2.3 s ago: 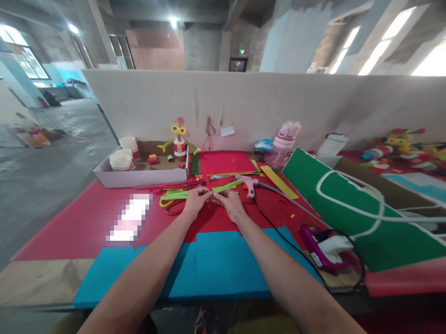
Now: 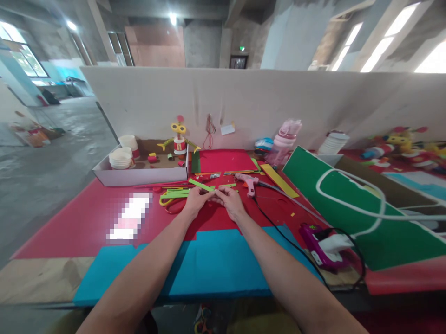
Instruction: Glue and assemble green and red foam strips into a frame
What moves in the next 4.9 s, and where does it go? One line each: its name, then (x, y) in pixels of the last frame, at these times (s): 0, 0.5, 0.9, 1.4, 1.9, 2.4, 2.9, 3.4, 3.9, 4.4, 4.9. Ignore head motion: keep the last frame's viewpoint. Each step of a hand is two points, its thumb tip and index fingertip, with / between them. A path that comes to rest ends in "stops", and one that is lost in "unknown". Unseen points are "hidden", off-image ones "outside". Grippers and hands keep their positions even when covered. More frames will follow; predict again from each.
joined green and red foam strips: (208, 189) (208, 189) (208, 189) (209, 188) (209, 188) (210, 189) (211, 190) (213, 190) (221, 186) (212, 186) (213, 184)
right hand: (215, 190)/(217, 191) (215, 190)/(218, 190) (215, 190)/(217, 191) (215, 190)/(218, 190) (215, 190)/(218, 191) (221, 183)/(218, 190) (216, 189)/(215, 189) (215, 191)/(215, 190) (215, 189)/(221, 187) (209, 192)/(213, 188) (210, 189)/(214, 188)

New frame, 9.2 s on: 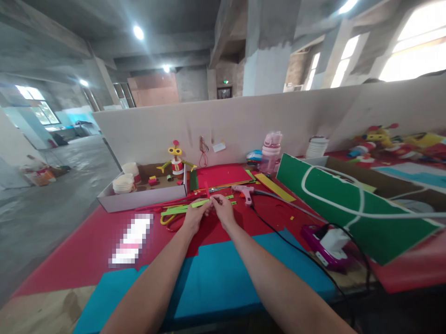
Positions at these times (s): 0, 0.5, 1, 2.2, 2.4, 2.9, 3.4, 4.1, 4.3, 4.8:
left hand: (212, 203)/(211, 199) (208, 201)/(207, 200) (210, 203)/(208, 207) (209, 211)/(209, 213) (211, 212)/(213, 214) (211, 212)/(212, 215) stops
right hand: (211, 198)/(211, 198) (208, 200)/(208, 198) (209, 203)/(214, 204) (207, 211)/(210, 214) (210, 210)/(212, 213) stops

